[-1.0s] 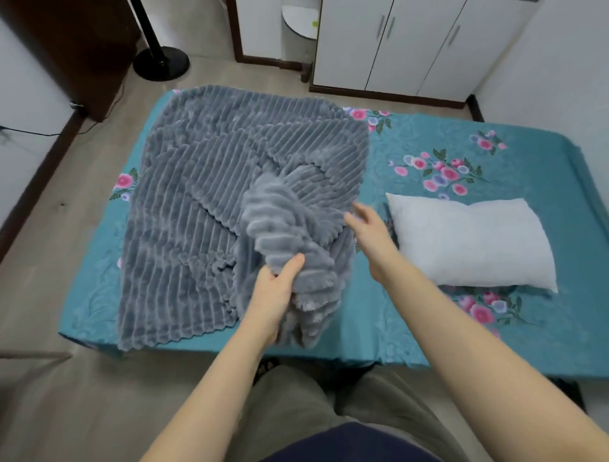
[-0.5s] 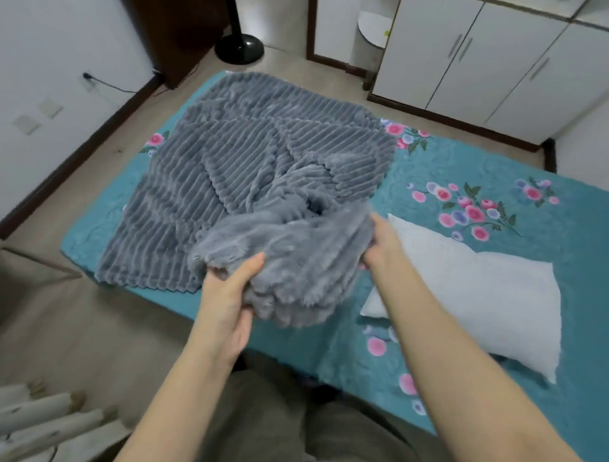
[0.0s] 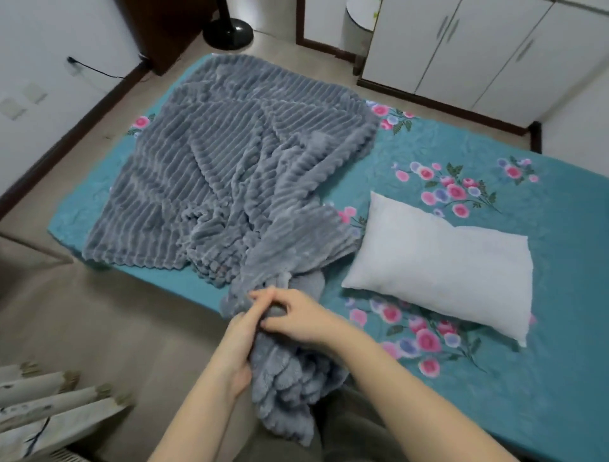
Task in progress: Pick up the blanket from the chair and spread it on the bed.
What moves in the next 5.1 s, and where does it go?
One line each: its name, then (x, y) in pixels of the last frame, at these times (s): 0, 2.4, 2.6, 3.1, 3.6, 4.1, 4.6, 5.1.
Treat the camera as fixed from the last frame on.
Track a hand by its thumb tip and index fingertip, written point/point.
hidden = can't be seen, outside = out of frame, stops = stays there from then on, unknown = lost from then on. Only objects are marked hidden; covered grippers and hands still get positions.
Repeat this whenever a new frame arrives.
gray ribbed blanket: (243, 200) (380, 213) (395, 222) (394, 227) (368, 228) (427, 244) (397, 231) (495, 207)
left hand: (269, 286)/(287, 298) (471, 309)/(456, 301) (391, 339)/(369, 333) (464, 321)/(424, 314) (491, 376)/(489, 338) (401, 363)/(346, 331) (411, 384)/(410, 383) (453, 289)/(458, 287)
right hand: (265, 322)/(249, 296) (434, 247)/(420, 244) (509, 168)/(501, 172) (425, 318)/(442, 314) (428, 308)/(405, 292) outside (497, 358)/(497, 363) outside

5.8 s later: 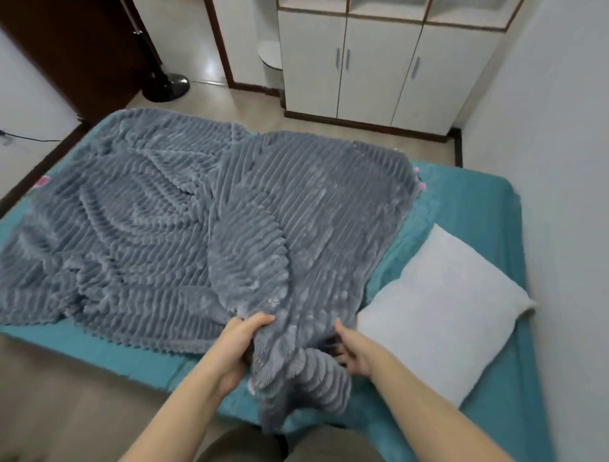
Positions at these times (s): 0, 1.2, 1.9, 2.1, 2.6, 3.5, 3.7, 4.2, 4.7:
gray ribbed blanket: (209, 238) (250, 261) (245, 270) (244, 270) (220, 246) (271, 301) (268, 303) (232, 282) (179, 274)
white pillow: (442, 312) (438, 318) (485, 333) stops
left hand: (275, 315)/(283, 319) (248, 424)/(253, 435) (292, 454)/(299, 458) (246, 395)/(268, 400) (221, 309)/(241, 303) outside outside (231, 429)/(227, 418) (148, 402)/(151, 393)
right hand: (332, 317)/(320, 343) (408, 367)/(404, 377) (314, 394)/(312, 386) (346, 410)/(348, 385) (428, 332)/(421, 323) outside outside (298, 414)/(307, 393) (165, 361)/(159, 347)

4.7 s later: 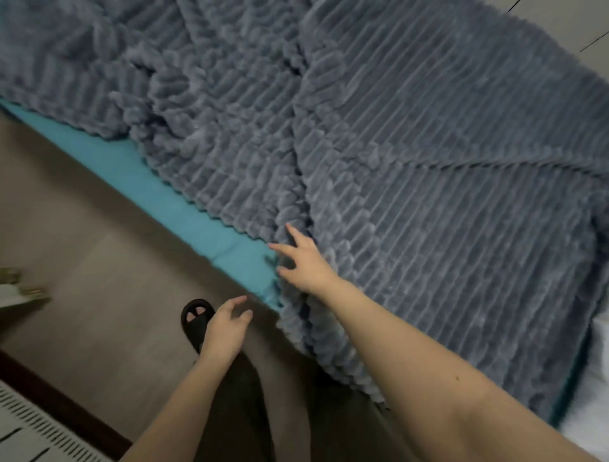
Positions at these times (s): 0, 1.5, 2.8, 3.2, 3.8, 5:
gray ribbed blanket: (333, 152) (205, 6) outside outside outside outside
left hand: (248, 310)/(247, 298) (23, 89)/(36, 103) outside outside outside outside
right hand: (279, 266)/(269, 243) (119, 128)/(129, 123) outside outside outside outside

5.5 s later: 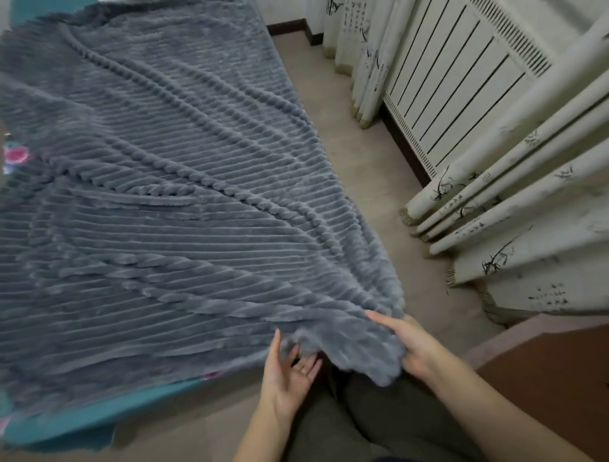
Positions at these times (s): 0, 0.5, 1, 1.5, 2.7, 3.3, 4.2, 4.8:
gray ribbed blanket: (181, 181) (195, 197) (218, 230) (231, 239) (165, 244) (51, 279) (11, 214) outside
left hand: (289, 328)/(310, 332) (204, 313)/(224, 309) (230, 414)/(224, 396) (291, 441)/(291, 441) (185, 402)/(202, 384) (97, 435)/(122, 415) outside outside
right hand: (363, 315)/(358, 313) (405, 317)/(405, 313) (427, 296)/(443, 286) (438, 343)/(433, 328) (315, 407)/(301, 423) (130, 441)/(119, 419) (2, 412)/outside (23, 391)/(24, 393)

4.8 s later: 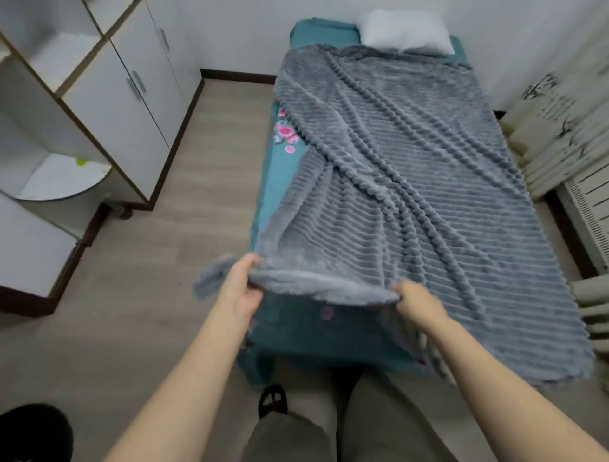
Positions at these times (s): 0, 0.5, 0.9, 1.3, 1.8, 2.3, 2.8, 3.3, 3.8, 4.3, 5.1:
gray ribbed blanket: (404, 186) (360, 221) (364, 212) (389, 203) (389, 194) (393, 218) (393, 218) (370, 191) (353, 180) (347, 151) (335, 87)
left hand: (265, 263)/(275, 255) (176, 397)/(176, 380) (164, 374)/(174, 364) (187, 358)/(178, 366) (240, 306)/(227, 294) (210, 271)/(216, 271) (207, 205)/(215, 206) (265, 169)/(267, 171) (267, 133)/(272, 144) (240, 156)/(240, 157) (254, 87)/(255, 91)
right hand: (398, 302)/(391, 304) (336, 400)/(332, 404) (338, 399)/(336, 397) (354, 383)/(349, 390) (328, 317)/(326, 311) (263, 256)/(275, 252) (249, 207)/(267, 208) (258, 198)/(258, 193) (258, 198)/(251, 193) (263, 132)/(276, 130) (274, 100)/(287, 103)

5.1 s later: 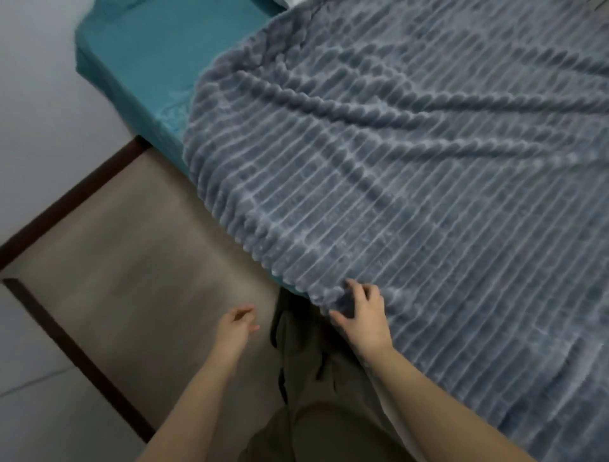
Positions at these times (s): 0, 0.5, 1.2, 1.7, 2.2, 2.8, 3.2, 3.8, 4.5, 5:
gray ribbed blanket: (438, 191) (435, 138) (439, 110) (407, 142) (408, 145) (411, 165) (395, 168) (400, 176) (421, 209) (474, 269)
left hand: (249, 317)/(249, 312) (209, 138)/(196, 130) (218, 46)/(222, 39) (167, 97)/(170, 91) (154, 110)/(145, 118) (110, 176)/(104, 174) (66, 159)/(55, 162) (140, 147)/(119, 129) (291, 253)/(308, 235) (321, 270)/(300, 240)
right hand: (330, 310)/(346, 281) (337, 275)/(335, 267) (390, 279)/(410, 262) (336, 311)/(350, 298) (387, 300)/(364, 284) (335, 338)/(332, 338) (271, 346)/(282, 356) (301, 329)/(308, 356) (406, 350)/(401, 364) (406, 387)/(407, 399)

